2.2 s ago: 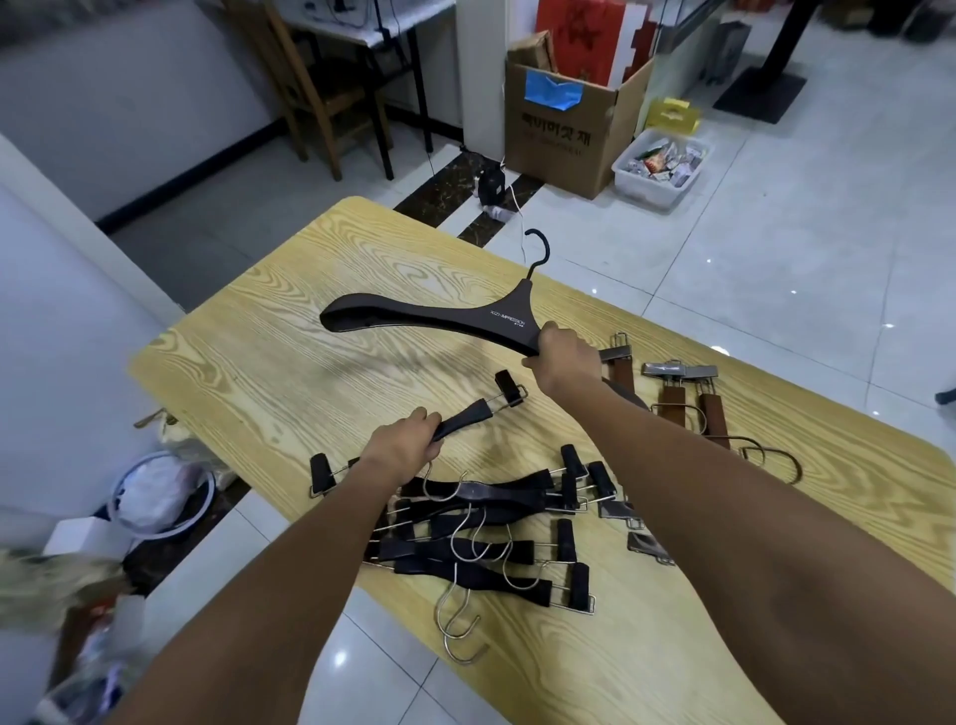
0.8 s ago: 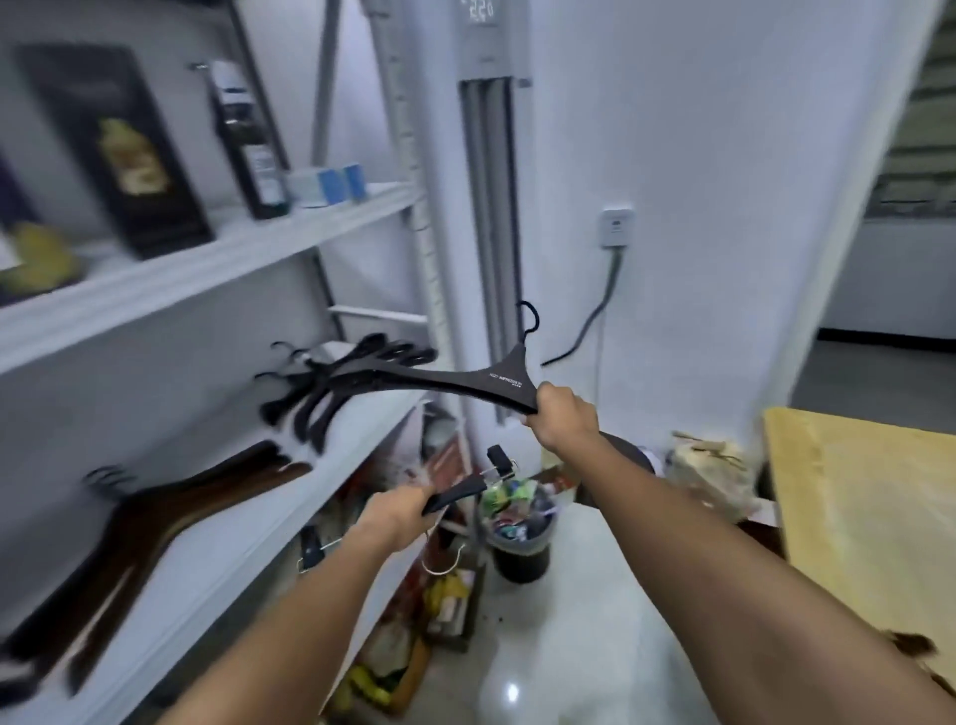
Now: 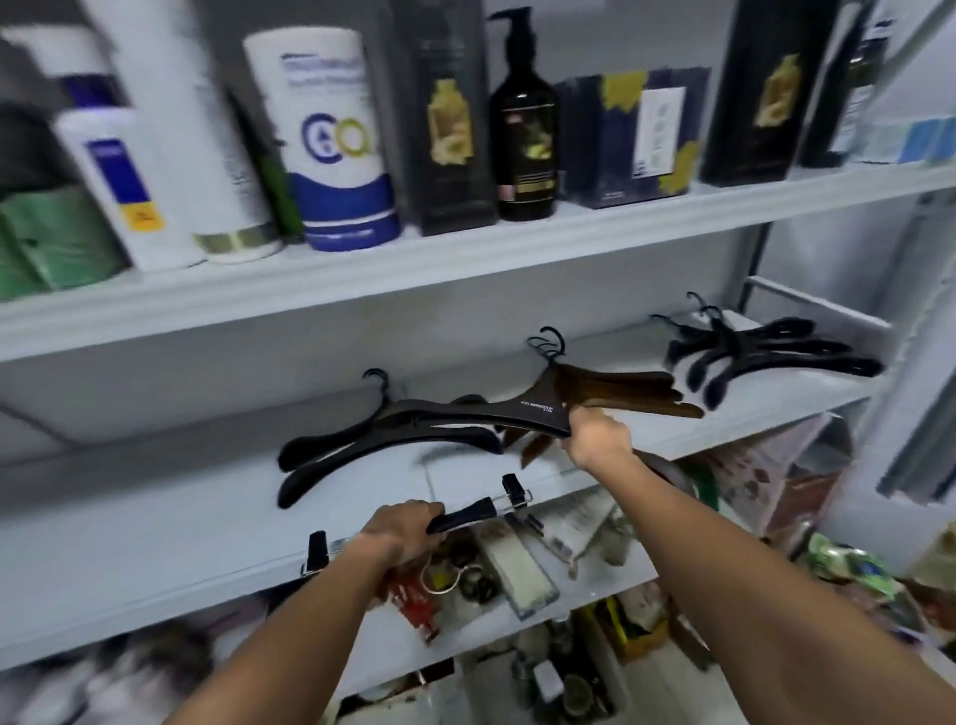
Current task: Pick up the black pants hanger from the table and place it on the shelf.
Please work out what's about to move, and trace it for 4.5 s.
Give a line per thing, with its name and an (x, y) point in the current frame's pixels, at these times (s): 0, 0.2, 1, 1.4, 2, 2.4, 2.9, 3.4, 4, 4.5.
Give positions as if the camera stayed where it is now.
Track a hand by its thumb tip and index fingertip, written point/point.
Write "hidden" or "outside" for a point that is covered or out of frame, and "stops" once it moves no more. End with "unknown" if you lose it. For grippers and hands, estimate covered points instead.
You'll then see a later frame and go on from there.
wide black suit hanger: (535, 411) (469, 424) (391, 447) (398, 459) (384, 466) (400, 458) stops
black pants hanger with clips: (426, 526) (332, 538) (254, 538) (261, 528) (185, 497) (96, 499) (84, 501) (150, 480) (174, 460) (140, 465)
left hand: (445, 530)/(442, 523) (353, 541)/(349, 538) (266, 546)/(280, 536) (274, 541)/(287, 524) (214, 497)/(200, 502) (114, 479)/(121, 494) (73, 507)/(77, 519) (153, 508)/(147, 480) (179, 482)/(176, 461) (232, 411)/(245, 385)
right hand: (562, 435)/(574, 421) (489, 444)/(499, 435) (407, 458)/(417, 441) (412, 465)/(420, 450) (355, 410)/(359, 395) (158, 460)/(180, 439) (160, 487)/(166, 481) (215, 490)/(215, 472) (214, 478)/(230, 444) (265, 409)/(281, 387)

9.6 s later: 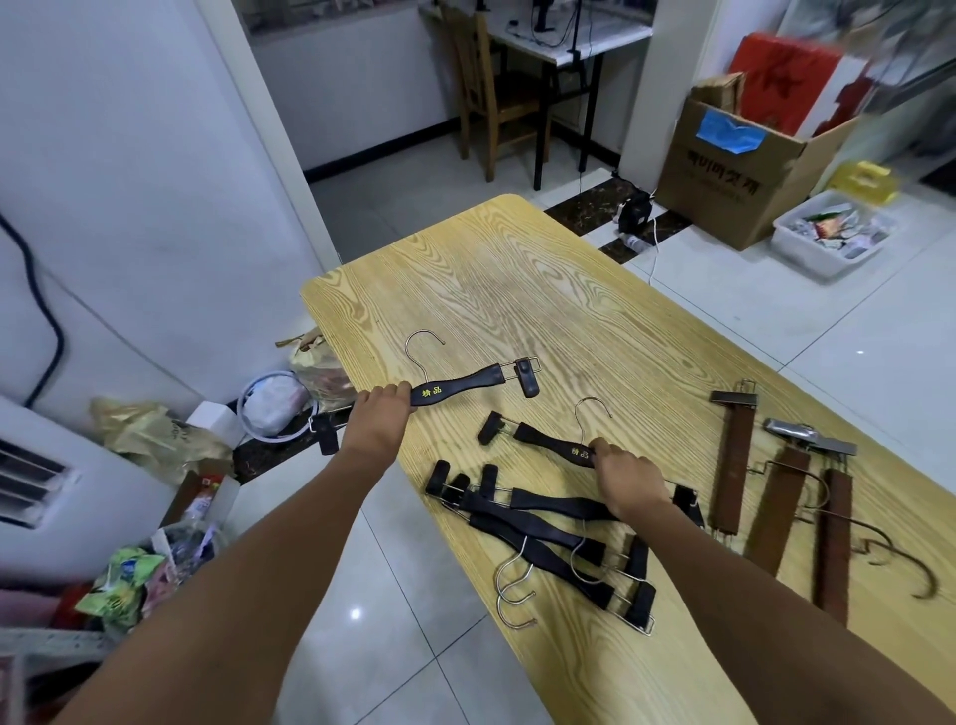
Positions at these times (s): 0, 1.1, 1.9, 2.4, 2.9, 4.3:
black pants hanger with clips: (424, 395) (128, 372) hidden hidden hidden hidden
black pants hanger with clips: (583, 454) (409, 245) hidden hidden hidden hidden
left hand: (400, 408)/(402, 391) (59, 411)/(68, 386) unknown
right hand: (603, 465)/(599, 448) (474, 261)/(484, 238) unknown

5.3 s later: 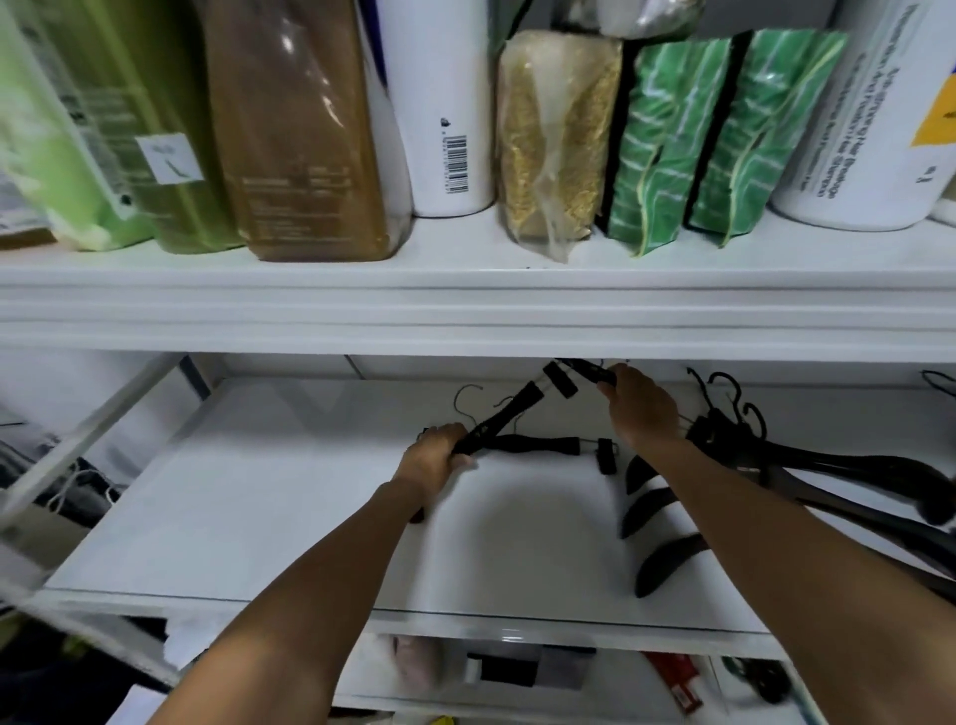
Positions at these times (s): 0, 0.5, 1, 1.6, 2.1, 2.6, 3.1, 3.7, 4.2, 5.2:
black pants hanger with clips: (475, 438) (459, 417) (455, 422) (485, 442) (490, 443) (470, 450) stops
black pants hanger with clips: (609, 377) (552, 406) (528, 424) (549, 438) (549, 405) (526, 391) (506, 424) (485, 441) (503, 438) (509, 436)
left hand: (476, 455)/(462, 451) (486, 426)/(479, 422) (468, 429)/(469, 440) (462, 459)/(465, 429) (459, 455)/(477, 424) (501, 417)/(497, 409) (521, 463)/(530, 452) (439, 451)/(443, 456) (478, 478)/(469, 426) (484, 471)/(466, 433)
right hand: (608, 377)/(613, 376) (515, 428)/(546, 411) (520, 459)/(539, 429) (561, 458)/(558, 442) (548, 414)/(557, 400) (562, 436)/(544, 403) (498, 432)/(508, 421) (502, 452)/(493, 438) (512, 469)/(493, 442) (524, 484)/(535, 433)

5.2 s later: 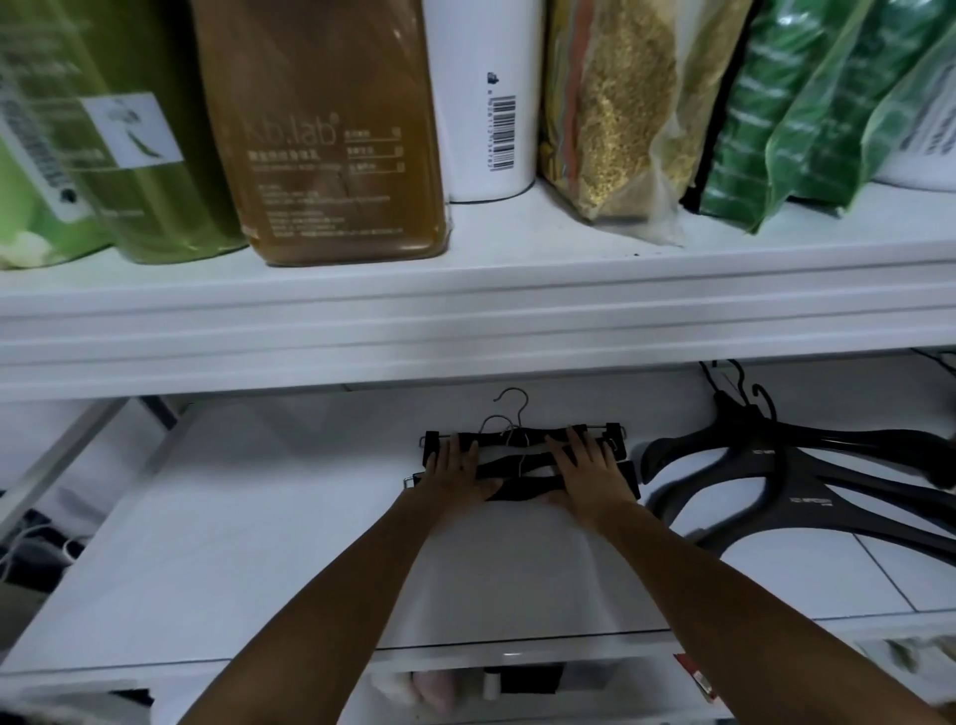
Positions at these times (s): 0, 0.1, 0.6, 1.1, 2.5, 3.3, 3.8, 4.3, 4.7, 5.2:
left hand: (498, 478)/(473, 439) (492, 479)/(472, 440) (484, 461)/(474, 435) (485, 446)/(478, 419) unknown

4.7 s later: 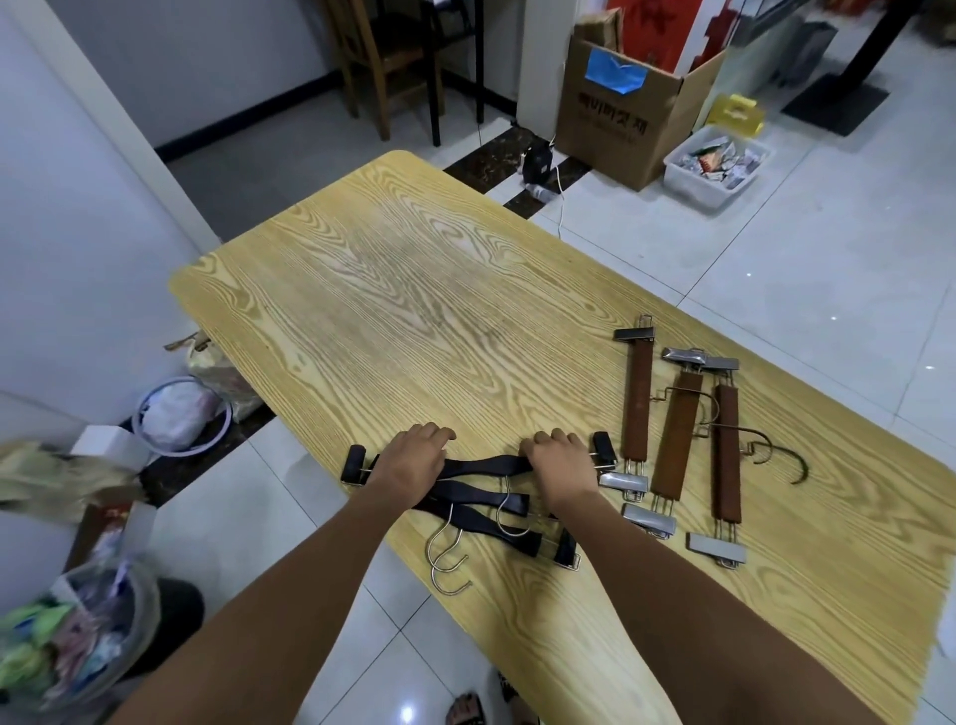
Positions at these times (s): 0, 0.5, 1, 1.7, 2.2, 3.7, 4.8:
black pants hanger with clips: (497, 465) (500, 475) (503, 420) (473, 397) (366, 399) outside hidden
black pants hanger with clips: (456, 492) (456, 492) (456, 492) (456, 492) (458, 491) outside hidden
left hand: (441, 442)/(454, 423) (456, 448)/(471, 429) (451, 416)/(472, 396) (459, 403)/(455, 361) (346, 420)/(353, 374) unknown
right hand: (552, 469)/(530, 445) (527, 486)/(520, 455) (559, 425)/(533, 405) (511, 391)/(485, 379) (481, 514)/(480, 478) outside unknown

